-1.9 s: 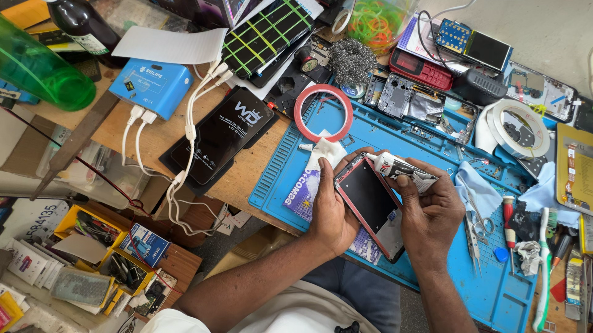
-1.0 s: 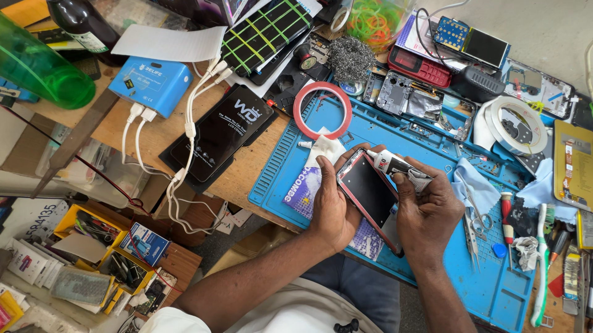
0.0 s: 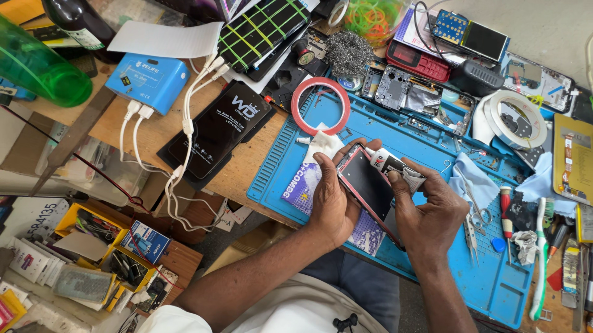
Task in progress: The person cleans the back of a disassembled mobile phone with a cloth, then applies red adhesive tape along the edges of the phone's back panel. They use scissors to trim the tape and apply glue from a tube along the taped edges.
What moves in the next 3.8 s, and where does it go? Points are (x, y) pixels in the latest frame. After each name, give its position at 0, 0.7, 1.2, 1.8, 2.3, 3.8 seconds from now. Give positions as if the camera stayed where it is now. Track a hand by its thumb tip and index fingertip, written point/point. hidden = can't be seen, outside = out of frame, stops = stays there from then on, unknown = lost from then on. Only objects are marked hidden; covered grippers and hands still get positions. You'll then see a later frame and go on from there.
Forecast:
white and black glue tube: (397, 168) (401, 172) (404, 178) (408, 184) (409, 186) (419, 202)
right hand: (395, 173)/(406, 159) (400, 177)/(411, 165) (402, 183)/(413, 170) (405, 190)/(416, 175) (407, 193)/(417, 180) (416, 208)/(428, 196)

